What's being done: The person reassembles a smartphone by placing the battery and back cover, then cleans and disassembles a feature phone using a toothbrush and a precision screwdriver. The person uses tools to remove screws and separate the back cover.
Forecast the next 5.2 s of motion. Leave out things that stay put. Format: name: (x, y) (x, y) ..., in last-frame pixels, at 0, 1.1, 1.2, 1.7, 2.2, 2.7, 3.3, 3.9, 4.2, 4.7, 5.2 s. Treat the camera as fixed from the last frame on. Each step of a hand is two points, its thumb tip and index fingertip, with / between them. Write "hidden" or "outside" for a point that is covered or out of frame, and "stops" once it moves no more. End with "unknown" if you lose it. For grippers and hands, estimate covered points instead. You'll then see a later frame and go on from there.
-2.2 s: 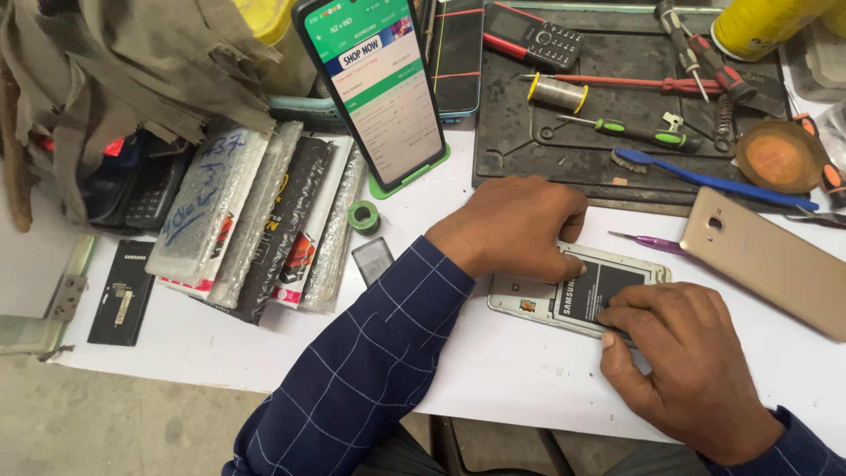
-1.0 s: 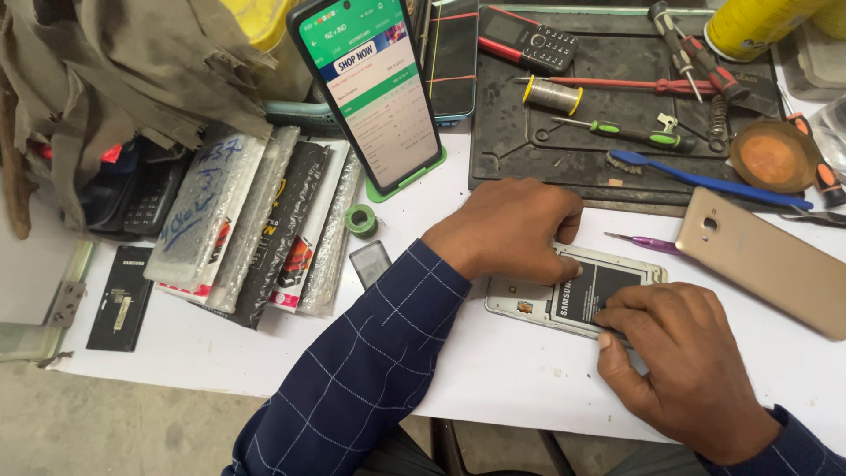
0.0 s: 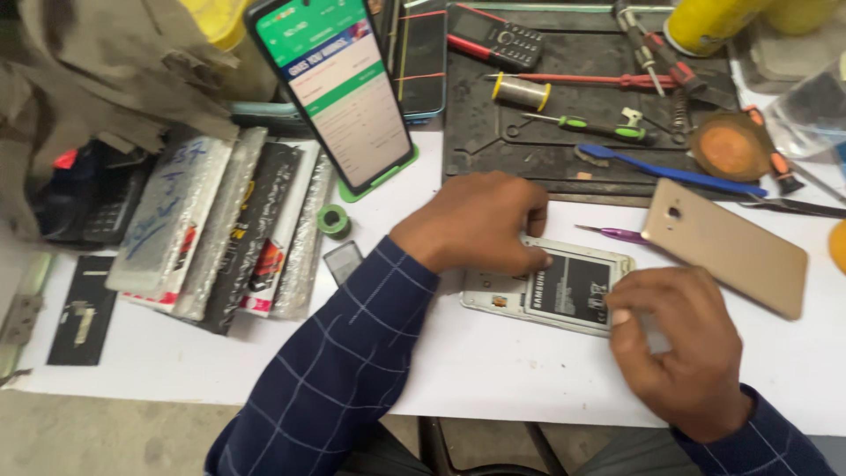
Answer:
Samsung smartphone: (546, 286) (546, 286) (546, 286) (546, 286) (546, 286) (546, 286) (577, 301) stops
gold phone back cover: (726, 249) (733, 250) (733, 249) (723, 245) (650, 293) (575, 299) (576, 297) (575, 298) (572, 297) (576, 300) (566, 297)
left hand: (535, 263)/(526, 235) (488, 245)/(489, 219) (488, 243)/(488, 217) (472, 243)/(472, 224) (486, 228)/(496, 231) (490, 238)/(494, 233) (498, 267)/(498, 232) (498, 266)/(502, 244) (499, 264)/(510, 239) (516, 315)/(522, 261) (521, 316)/(522, 261)
right hand: (621, 312)/(616, 299) (730, 290)/(762, 228) (730, 289)/(763, 215) (713, 294)/(745, 214) (664, 348)/(677, 249) (589, 353)/(581, 257) (587, 353)/(584, 260) (592, 358)/(581, 269) (576, 356)/(577, 268) (557, 381)/(573, 272) (571, 317)/(569, 256)

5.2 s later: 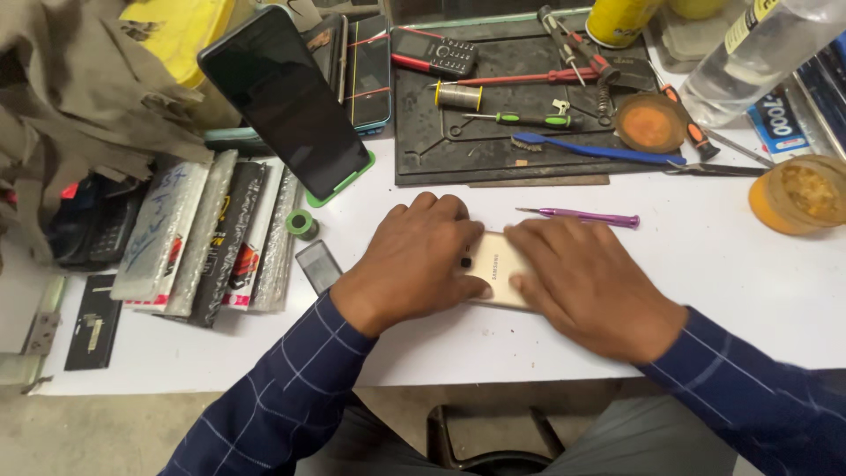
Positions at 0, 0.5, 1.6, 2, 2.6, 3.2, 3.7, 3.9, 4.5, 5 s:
Samsung smartphone: (513, 272) (504, 249) (513, 298) (525, 312) (568, 323) (646, 333) (607, 350) (607, 323) (590, 311) (564, 285)
gold phone back cover: (509, 270) (509, 274) (515, 293) (533, 287) (551, 304) (612, 293) (588, 299) (590, 290) (581, 285) (565, 259)
left hand: (475, 293)/(473, 244) (487, 306)/(479, 240) (506, 263)/(496, 254) (504, 281)/(502, 268) (523, 298)/(519, 296) (580, 305)/(572, 287) (564, 313)/(556, 295) (555, 314)/(546, 300) (564, 320)/(554, 307) (580, 321)/(566, 301)
right hand: (516, 287)/(509, 233) (522, 267)/(513, 235) (513, 231)/(540, 259) (570, 224)/(575, 240) (583, 287)/(567, 277) (721, 213)/(656, 253) (688, 206)/(648, 250) (732, 202)/(622, 253) (683, 208)/(603, 258) (651, 211)/(597, 261)

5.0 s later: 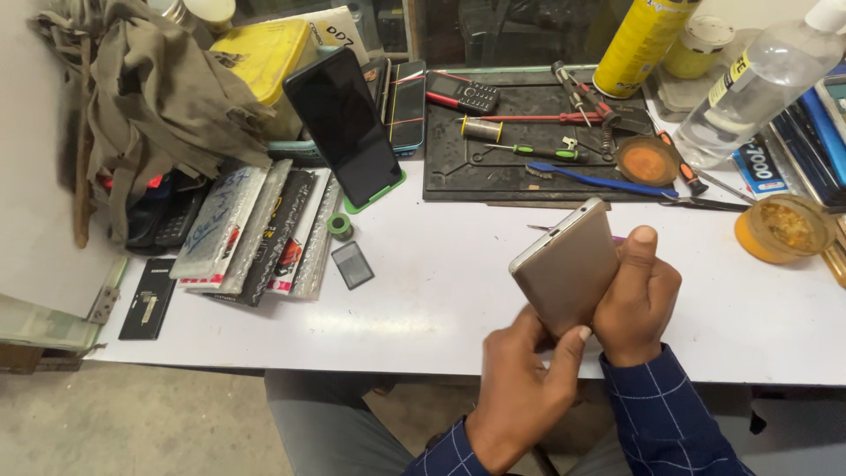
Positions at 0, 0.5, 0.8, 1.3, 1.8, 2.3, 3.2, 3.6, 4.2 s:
Samsung smartphone: (568, 271) (549, 261) (565, 260) (568, 272) (548, 275) (503, 307) (557, 142) (506, 51) (503, 58)
gold phone back cover: (570, 274) (549, 261) (565, 260) (568, 272) (548, 275) hidden hidden hidden hidden
left hand: (582, 325)/(570, 309) (575, 315)/(563, 296) (576, 326)/(564, 314) (577, 340)/(554, 297) (524, 296)/(500, 254) (485, 278)/(517, 275) (461, 311)/(443, 284) (462, 336)/(449, 321) (466, 346)/(456, 337)
right hand: (646, 235)/(599, 280) (604, 257)/(589, 270) (598, 275)/(594, 275) (584, 314)/(581, 299) (572, 317)/(571, 295) (541, 371)/(556, 315) (606, 134)/(606, 122) (530, 21)/(529, 18) (525, 46)/(528, 26)

